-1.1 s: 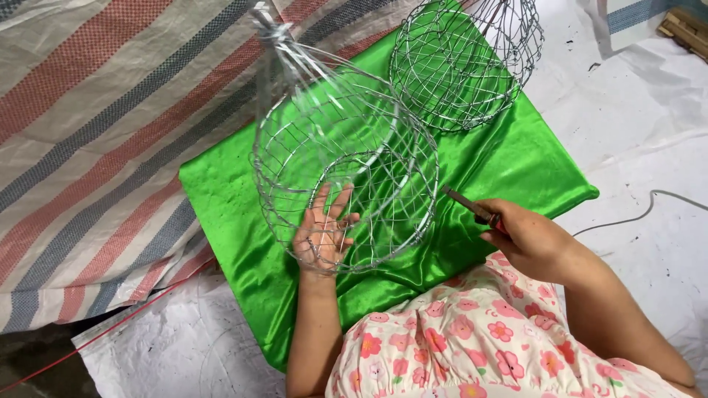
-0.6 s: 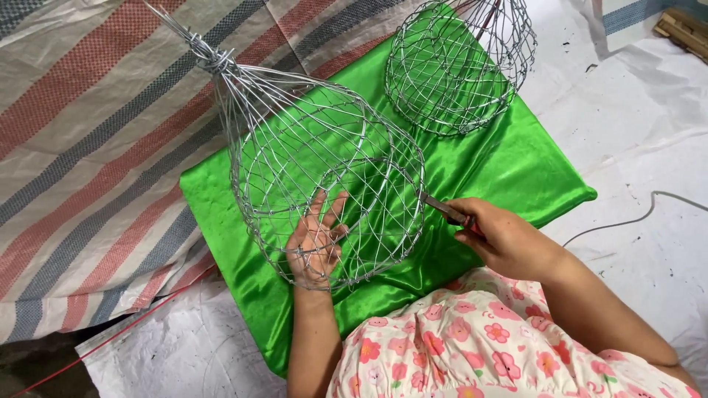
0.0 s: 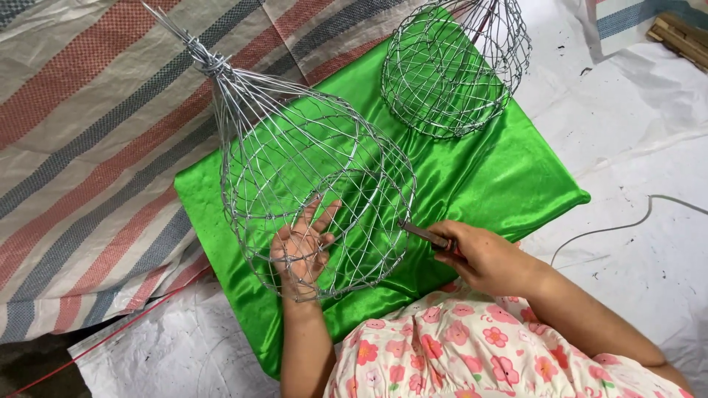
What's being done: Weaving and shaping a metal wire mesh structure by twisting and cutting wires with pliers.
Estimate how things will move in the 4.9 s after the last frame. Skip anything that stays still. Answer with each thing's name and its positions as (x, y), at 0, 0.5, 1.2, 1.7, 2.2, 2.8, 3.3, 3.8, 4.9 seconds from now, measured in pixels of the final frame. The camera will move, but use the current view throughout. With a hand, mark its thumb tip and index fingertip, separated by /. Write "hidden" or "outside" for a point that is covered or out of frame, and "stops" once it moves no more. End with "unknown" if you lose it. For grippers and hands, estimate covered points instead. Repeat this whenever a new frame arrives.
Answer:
silver wire mesh basket: (310, 182) (305, 168) (341, 145) (332, 147) (328, 144) (331, 143) (337, 144) (330, 143) (315, 152)
red-handled pliers: (438, 240) (420, 242) (417, 243) (406, 246) (412, 237) (412, 234) (419, 236) (417, 239) (425, 241)
left hand: (285, 224)/(319, 195) (254, 261)/(306, 189) (300, 276)/(310, 196) (339, 233)/(316, 196) (336, 233)/(314, 196) (339, 231)/(315, 195) (344, 230)/(316, 194) (341, 228)/(312, 193) (337, 232)/(308, 193)
right hand: (439, 259)/(431, 237) (411, 257)/(405, 237) (403, 250)/(401, 245) (400, 265)/(396, 245) (406, 255)/(403, 234) (401, 252)/(402, 229) (411, 257)/(413, 241) (407, 257)/(403, 245) (423, 266)/(418, 245)

